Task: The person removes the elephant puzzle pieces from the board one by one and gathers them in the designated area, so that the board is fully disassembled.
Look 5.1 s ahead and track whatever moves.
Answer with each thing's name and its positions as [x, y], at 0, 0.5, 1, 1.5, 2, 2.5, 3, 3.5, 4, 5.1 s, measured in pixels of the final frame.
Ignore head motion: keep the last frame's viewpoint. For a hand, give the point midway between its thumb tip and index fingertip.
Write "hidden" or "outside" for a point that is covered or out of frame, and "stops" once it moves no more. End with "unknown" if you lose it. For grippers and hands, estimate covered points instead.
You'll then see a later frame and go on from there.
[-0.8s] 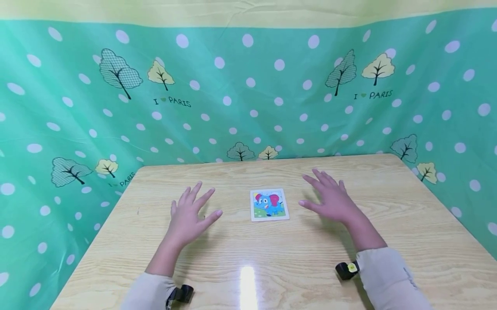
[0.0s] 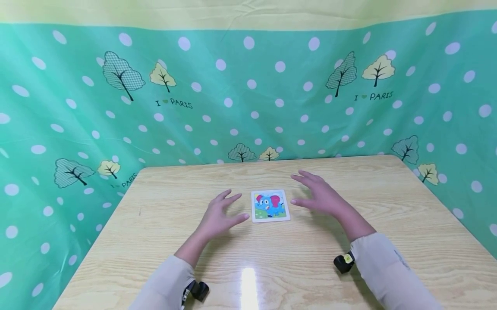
left hand: [241, 206] [251, 203] [262, 205] [266, 203] [269, 203] stops
right hand: [290, 189] [286, 193] [283, 197] [280, 197] [279, 198] [279, 199] [279, 199] [279, 198] [280, 198] [279, 193]

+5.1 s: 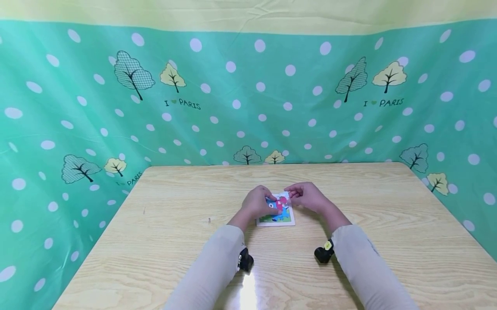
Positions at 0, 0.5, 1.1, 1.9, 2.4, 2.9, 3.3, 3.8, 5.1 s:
white and red elephant ear puzzle piece: [285, 198] [291, 193] [298, 189] [301, 186] stops
right hand: [285, 197] [293, 193] [300, 190] [302, 187] [303, 187] [304, 186] [300, 187] [297, 191] [286, 205]

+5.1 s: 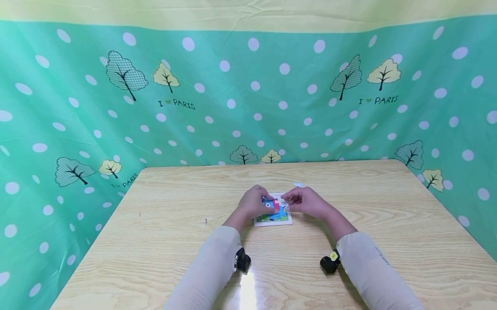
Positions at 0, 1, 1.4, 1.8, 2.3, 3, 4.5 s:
red, blue and white elephant tail puzzle piece: [282, 208] [282, 208] [282, 208] [282, 208] [281, 207] [281, 206] [295, 198]
right hand: [282, 205] [282, 209] [282, 209] [282, 210] [281, 209] [284, 204] [298, 197]

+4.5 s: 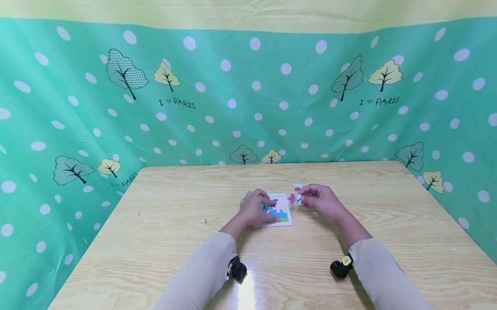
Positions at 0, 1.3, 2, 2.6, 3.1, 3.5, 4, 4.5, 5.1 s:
red, blue and white elephant tail puzzle piece: [295, 199] [320, 190] [313, 186] stops
right hand: [298, 197] [324, 187] [317, 184] [316, 182] [315, 182] [315, 183] [315, 181] [315, 180] [308, 185]

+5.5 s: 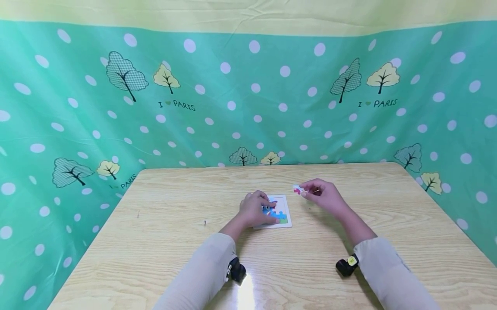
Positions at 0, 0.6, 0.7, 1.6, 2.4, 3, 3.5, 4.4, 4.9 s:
blue and green elephant foot puzzle piece: [283, 219] [283, 219] [283, 219] [283, 219] [283, 219] [282, 218] [281, 217] [291, 209] [300, 205]
right hand: [300, 191] [292, 199] [291, 200] [281, 212] [280, 219] [280, 219] [280, 219] [290, 206] [299, 202]

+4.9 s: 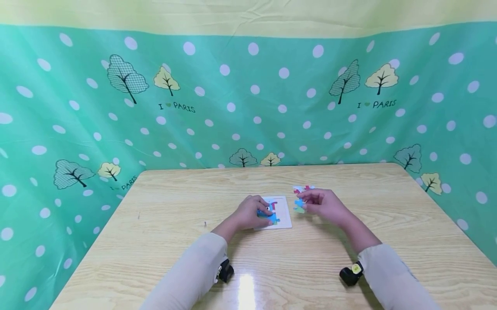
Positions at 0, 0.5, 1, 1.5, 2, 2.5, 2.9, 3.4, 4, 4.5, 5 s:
blue and green elephant foot puzzle piece: [300, 206] [307, 203] [315, 199] [326, 195] [330, 191] [330, 187] [328, 187] stops
right hand: [299, 203] [307, 200] [315, 196] [325, 191] [331, 187] [330, 187] [329, 188] [328, 188] [327, 188] [328, 187] [326, 183]

